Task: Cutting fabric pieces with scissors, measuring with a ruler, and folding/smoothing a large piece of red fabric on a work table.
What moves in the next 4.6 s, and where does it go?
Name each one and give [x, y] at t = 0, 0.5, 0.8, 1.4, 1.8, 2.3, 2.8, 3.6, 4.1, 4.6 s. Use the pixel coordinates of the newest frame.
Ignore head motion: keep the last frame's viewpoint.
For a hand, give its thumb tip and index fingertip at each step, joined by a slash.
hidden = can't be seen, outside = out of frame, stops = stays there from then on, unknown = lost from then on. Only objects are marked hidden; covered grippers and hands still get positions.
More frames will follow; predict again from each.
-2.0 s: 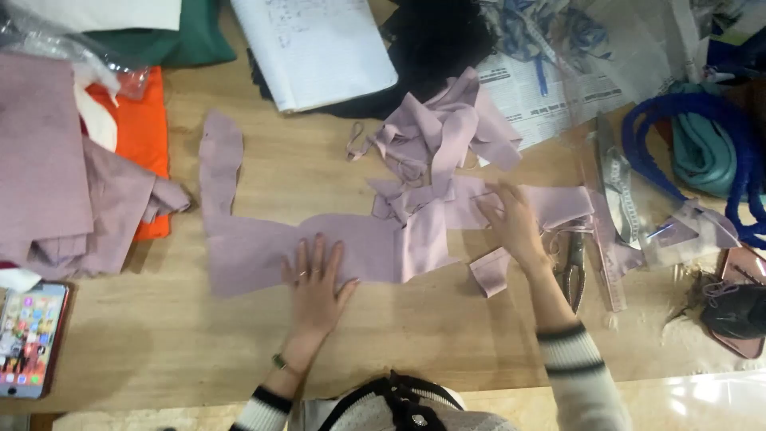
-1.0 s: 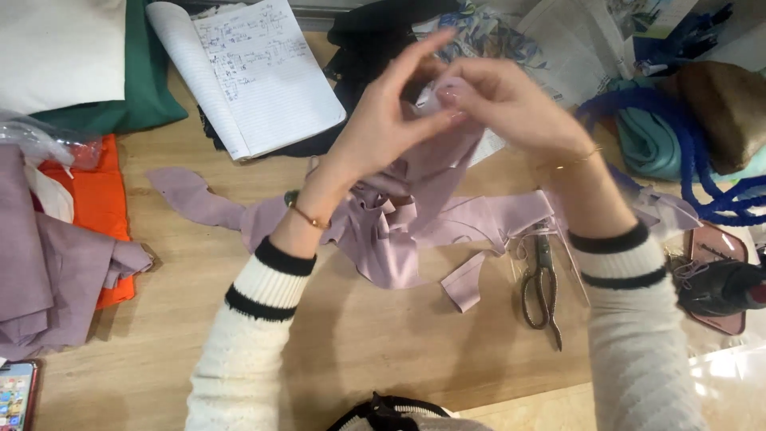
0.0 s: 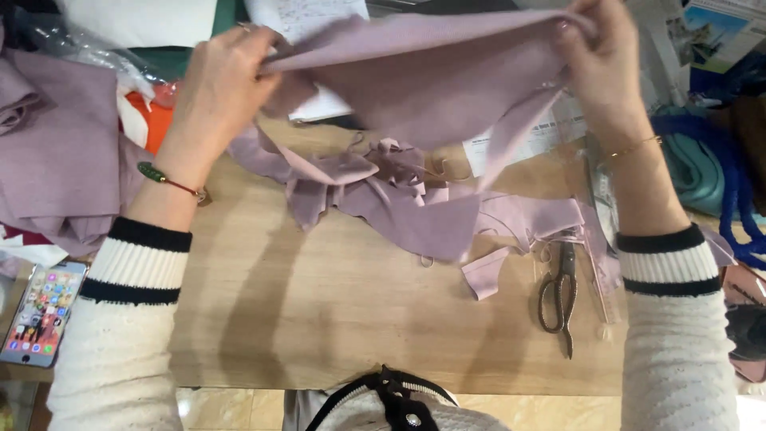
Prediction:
large lilac fabric piece: [431, 74] [350, 222] [347, 257] [363, 244] [403, 66] [337, 248] [345, 296] [339, 290] [340, 289] [350, 291]
left hand: [274, 68]/[271, 54] [194, 246]/[210, 218] [234, 283]/[234, 267] [248, 250]/[244, 239] [175, 91]/[172, 90] [113, 263]/[127, 245] [130, 340]/[146, 329] [163, 298]/[152, 293] [158, 298]/[152, 297] [360, 333]/[356, 294]
right hand: [566, 31]/[567, 21] [472, 293]/[460, 276] [443, 270]/[444, 258] [461, 194]/[462, 192] [580, 42]/[606, 23] [458, 299]/[451, 285] [463, 354]/[453, 341] [466, 304]/[465, 306] [459, 293]/[461, 298] [395, 323]/[412, 293]

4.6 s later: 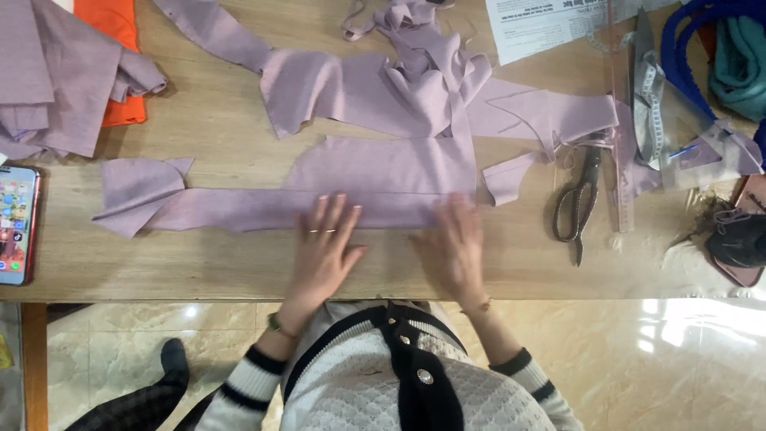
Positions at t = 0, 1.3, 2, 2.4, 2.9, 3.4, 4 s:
large lilac fabric piece: [353, 201] [348, 199] [337, 200] stops
long transparent ruler: [618, 96] [618, 96] [618, 96] [633, 74] [574, 236] [344, 308] [300, 350]
blue pen: [683, 151] [683, 151] [683, 151] [683, 151] [683, 151] [683, 141] [683, 131]
left hand: [365, 247]/[359, 205] [254, 192]/[247, 180] [471, 243]/[473, 210] [500, 239]/[499, 210] [569, 243]/[574, 205] [330, 293]/[321, 269] [297, 304]/[287, 283]
right hand: [403, 236]/[423, 204] [464, 209]/[475, 194] [615, 174]/[628, 167] [622, 162]/[624, 158] [546, 245]/[554, 237] [683, 155]/[671, 144] [678, 132]/[691, 139]

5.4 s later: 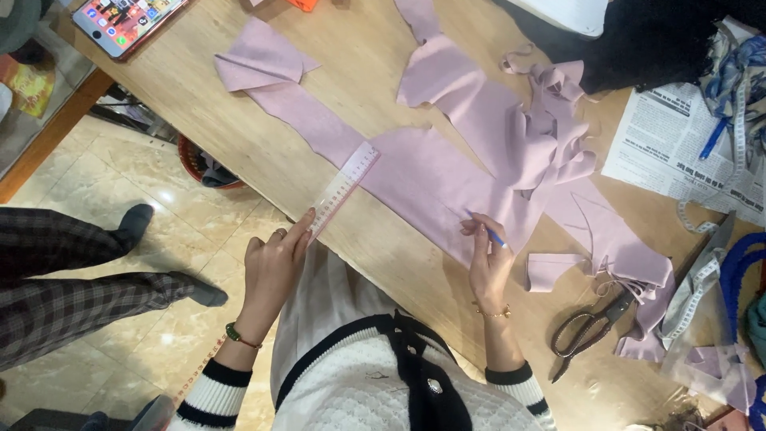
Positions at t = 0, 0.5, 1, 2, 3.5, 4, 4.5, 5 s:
jagged lilac fabric scrap: [608, 237] [608, 237] [608, 237] [608, 237] [608, 237] [608, 237] [641, 278] [621, 264]
long transparent ruler: [275, 273] [351, 306] [406, 332] [415, 342] hidden [606, 167] stops
blue pen: [488, 232] [528, 278] [527, 293] [534, 269] [657, 209] [683, 205] stops
large black scissors: [596, 323] [596, 323] [596, 323] [596, 323] [596, 323] [596, 328] [638, 394] [695, 429]
left hand: [308, 236]/[314, 215] [376, 297]/[381, 279] [415, 321]/[421, 296] [425, 325]/[426, 301] [473, 307]/[489, 275] [484, 305]/[492, 274] stops
right hand: [481, 225]/[473, 216] [525, 275]/[519, 262] [517, 293]/[509, 280] [524, 264]/[507, 257] [622, 214]/[660, 195] [575, 351]/[607, 344] [621, 415]/[618, 383] outside

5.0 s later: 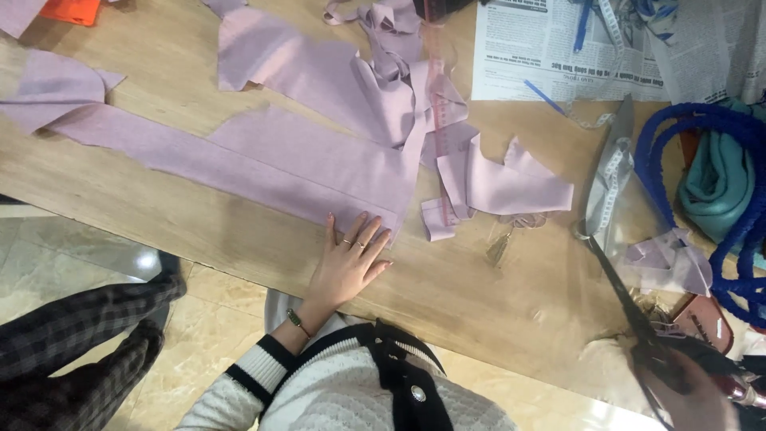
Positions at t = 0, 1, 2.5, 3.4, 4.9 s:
large black scissors: [640, 326] [479, 252] [432, 232] [399, 218] [296, 190]
right hand: [634, 367]/[656, 352] [502, 263]/[475, 258] [454, 248]/[440, 240] [424, 228]/[429, 240] [325, 205]/[342, 213]

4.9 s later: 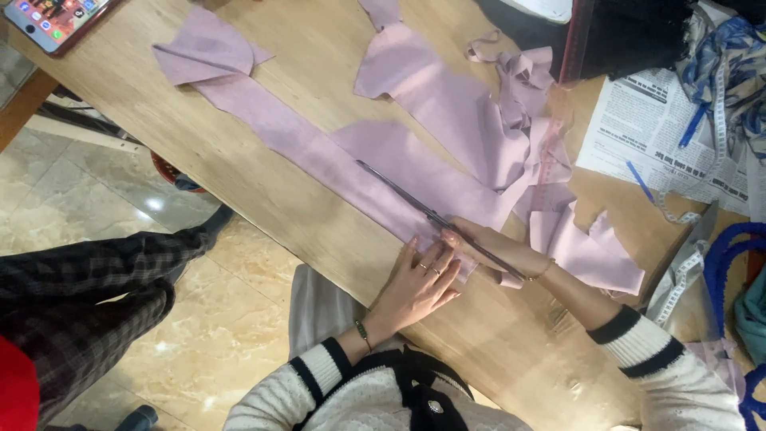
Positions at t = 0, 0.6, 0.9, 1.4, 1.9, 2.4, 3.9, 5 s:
large lilac fabric piece: [353, 174] [353, 174] [353, 174] [353, 174] [353, 174] [353, 170] [401, 253] [396, 252]
large black scissors: [437, 220] [411, 204] [408, 202] [394, 194] [428, 201] [491, 227] [552, 350] [353, 318]
left hand: [459, 290]/[460, 263] [454, 290]/[454, 263] [454, 290]/[454, 262] [452, 289]/[453, 261] [449, 291]/[453, 267] [313, 182]/[319, 165] [354, 232]/[373, 234] [335, 239]/[351, 221]
right hand: [440, 235]/[444, 244] [406, 210]/[417, 226] [402, 209]/[409, 223] [389, 201]/[405, 219] [419, 217]/[428, 226] [480, 250]/[489, 245] [534, 364]/[537, 364] [343, 351]/[337, 320]

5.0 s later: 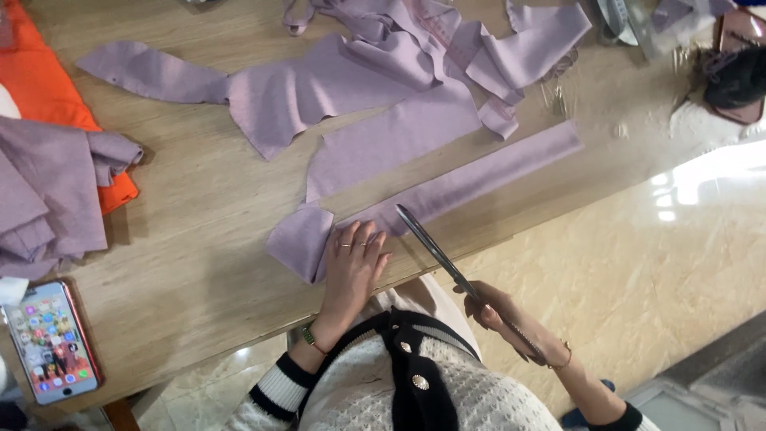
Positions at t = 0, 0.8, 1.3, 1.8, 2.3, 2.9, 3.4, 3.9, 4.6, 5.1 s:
large black scissors: [463, 285] [550, 155] [532, 143] [523, 144] [496, 151] [495, 151] [499, 151] stops
left hand: [387, 254]/[381, 234] [480, 181]/[464, 184] [465, 180]/[456, 185] [467, 182]/[461, 186] [471, 182]/[464, 183] stops
right hand: [485, 312]/[454, 295] [587, 154]/[541, 171] [567, 134]/[521, 148] [552, 137]/[509, 147] [522, 151]/[482, 153] [511, 159]/[481, 151] [519, 162]/[485, 153] [519, 164]/[487, 153] [517, 167]/[486, 159] [508, 157]/[487, 156]

